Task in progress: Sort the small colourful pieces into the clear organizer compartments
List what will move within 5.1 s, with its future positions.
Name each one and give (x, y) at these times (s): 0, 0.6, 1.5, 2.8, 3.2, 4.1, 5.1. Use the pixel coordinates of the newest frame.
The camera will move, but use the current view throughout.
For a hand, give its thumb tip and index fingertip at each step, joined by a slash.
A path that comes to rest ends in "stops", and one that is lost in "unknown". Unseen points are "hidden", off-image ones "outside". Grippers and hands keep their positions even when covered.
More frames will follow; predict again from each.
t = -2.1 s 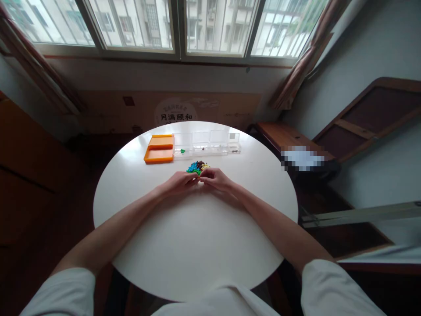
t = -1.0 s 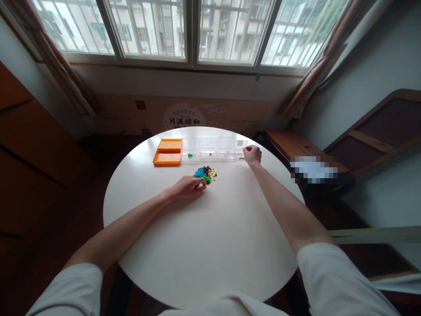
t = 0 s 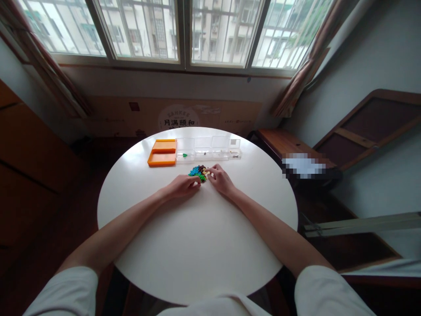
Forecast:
small pale yellow piece: hidden (208, 173) (208, 175) (199, 181) stops
right hand: (209, 175)/(204, 172) (212, 174)/(207, 173) (210, 177)/(205, 175) (200, 184)/(198, 184) stops

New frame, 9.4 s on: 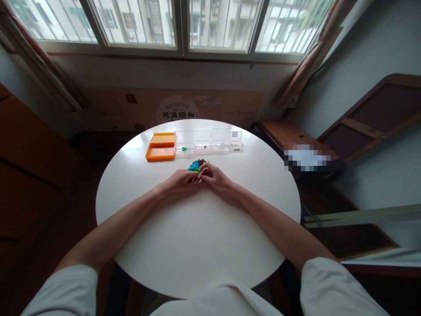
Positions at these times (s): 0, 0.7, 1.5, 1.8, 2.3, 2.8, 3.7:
small pale yellow piece: (199, 176) (199, 175) (199, 174) (199, 174) (210, 158) (226, 143) (224, 148)
right hand: (199, 178)/(201, 173) (198, 177)/(200, 176) (200, 176)/(200, 177) (201, 175)/(200, 177) (210, 158)/(209, 160) (226, 141)/(225, 141) (213, 168)/(210, 167)

